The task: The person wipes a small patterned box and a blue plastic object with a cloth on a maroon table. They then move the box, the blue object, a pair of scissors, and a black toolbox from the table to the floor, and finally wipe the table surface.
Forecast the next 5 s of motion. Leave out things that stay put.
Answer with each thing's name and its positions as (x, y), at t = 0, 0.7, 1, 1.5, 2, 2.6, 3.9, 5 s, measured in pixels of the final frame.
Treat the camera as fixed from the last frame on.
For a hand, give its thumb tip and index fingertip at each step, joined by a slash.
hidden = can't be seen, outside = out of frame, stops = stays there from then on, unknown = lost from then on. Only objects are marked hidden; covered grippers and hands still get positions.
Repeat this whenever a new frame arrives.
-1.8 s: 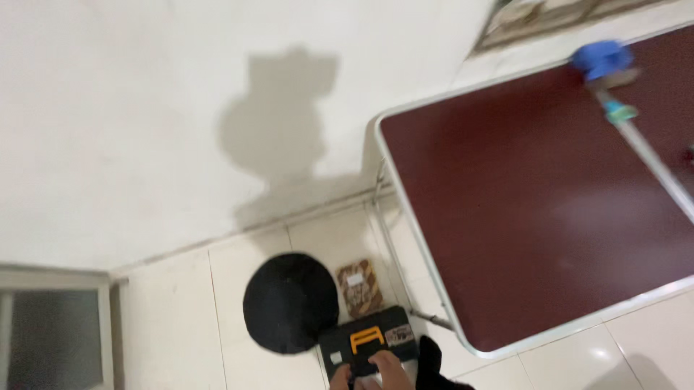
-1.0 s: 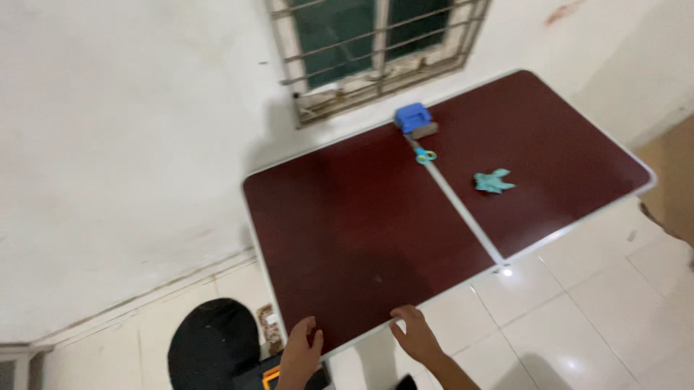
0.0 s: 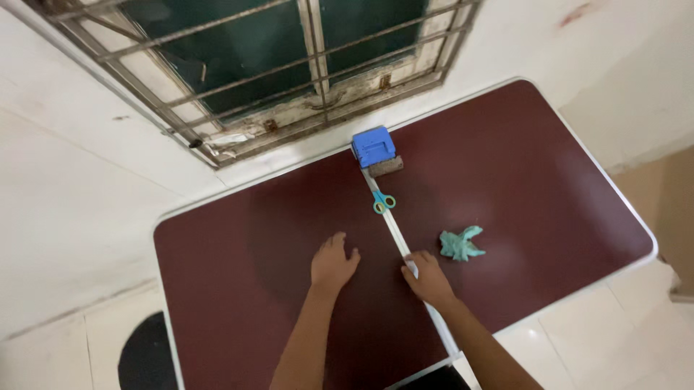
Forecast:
blue plastic hole punch: (373, 146) (373, 146) (373, 146) (370, 169) (371, 172) (365, 192) (321, 339) outside
scissors with teal handles: (378, 196) (375, 214) (350, 189) (356, 176) (353, 176) (341, 198) (293, 349) outside
small brown block: (386, 167) (386, 167) (385, 184) (373, 157) (370, 163) (360, 185) (312, 334) outside
left hand: (354, 251)/(341, 235) (375, 206)/(359, 204) (358, 195)/(346, 195) (364, 172)/(351, 173) (362, 171)/(353, 171) (345, 194)/(342, 200) (295, 352)/(293, 350) outside
right hand: (404, 270)/(406, 260) (393, 190)/(389, 165) (393, 193)/(394, 174) (381, 167)/(382, 146) (382, 173)/(377, 153) (368, 183)/(379, 173) (318, 338)/(325, 304) outside

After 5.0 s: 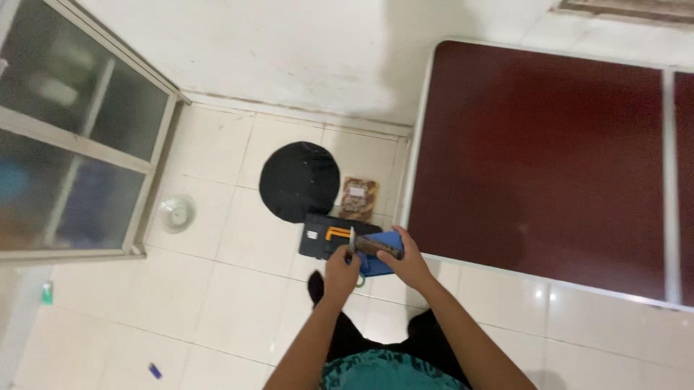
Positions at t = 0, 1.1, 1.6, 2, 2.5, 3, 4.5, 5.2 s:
blue plastic hole punch: (378, 255) (365, 212) (381, 171) (383, 171) (384, 181) (381, 169) (381, 169) hidden
scissors with teal handles: (352, 250) (349, 207) (368, 168) (370, 169) (371, 189) (364, 174) stops
small brown block: (374, 248) (363, 208) (381, 168) (381, 167) (381, 177) (381, 167) (381, 167) hidden
left hand: (356, 256)/(354, 252) (350, 207)/(349, 206) (369, 168)/(369, 168) (370, 167)/(370, 167) (368, 176)/(368, 174) (363, 177)/(359, 169) (381, 246)/(382, 234) (456, 284)/(462, 260)
right hand: (379, 254)/(396, 227) (368, 213)/(387, 204) (386, 170)/(400, 164) (385, 167)/(401, 164) (387, 177)/(401, 174) (391, 179)/(402, 173) (410, 262)/(412, 255) (534, 303)/(535, 297)

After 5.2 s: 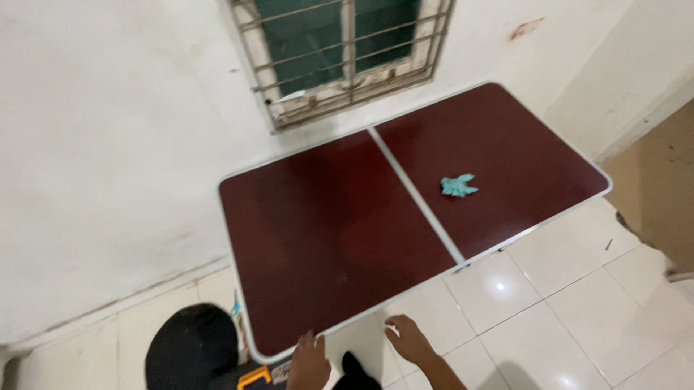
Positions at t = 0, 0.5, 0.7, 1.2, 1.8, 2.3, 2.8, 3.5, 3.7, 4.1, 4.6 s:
teal cloth: (458, 186) (458, 186) (458, 186) (455, 191) (466, 191) (479, 151) (482, 119) (479, 107) (490, 98) (448, 121) (492, 94)
left hand: (326, 359)/(319, 332) (369, 303)/(357, 285) (388, 278)/(375, 258) (444, 232)/(420, 210) (448, 211)/(424, 191) (452, 173)/(434, 156) (454, 148)/(437, 134) (453, 147)/(434, 133) (452, 145)/(434, 131) (443, 143)/(429, 133) (442, 142)/(429, 133)
right hand: (386, 329)/(387, 322) (441, 279)/(442, 276) (459, 259)/(461, 246) (455, 218)/(443, 201) (471, 217)/(458, 205) (474, 178)/(470, 165) (479, 136)/(474, 131) (477, 124)/(475, 114) (484, 111)/(485, 106) (446, 145)/(439, 137) (488, 107)/(488, 102)

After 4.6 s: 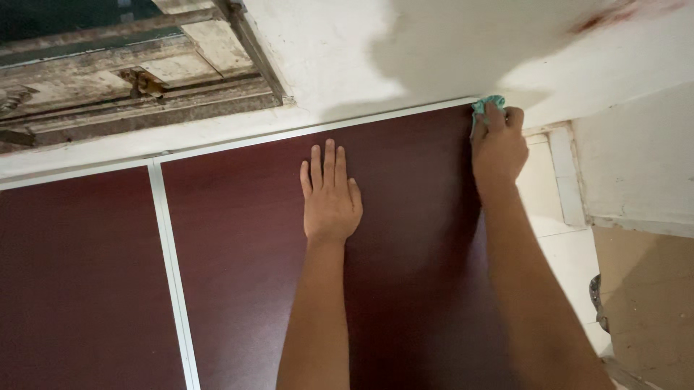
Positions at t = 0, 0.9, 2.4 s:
teal cloth: (487, 108) (489, 105) (401, 162)
right hand: (480, 119)/(486, 106) (482, 119)/(493, 101) (403, 175)/(409, 168)

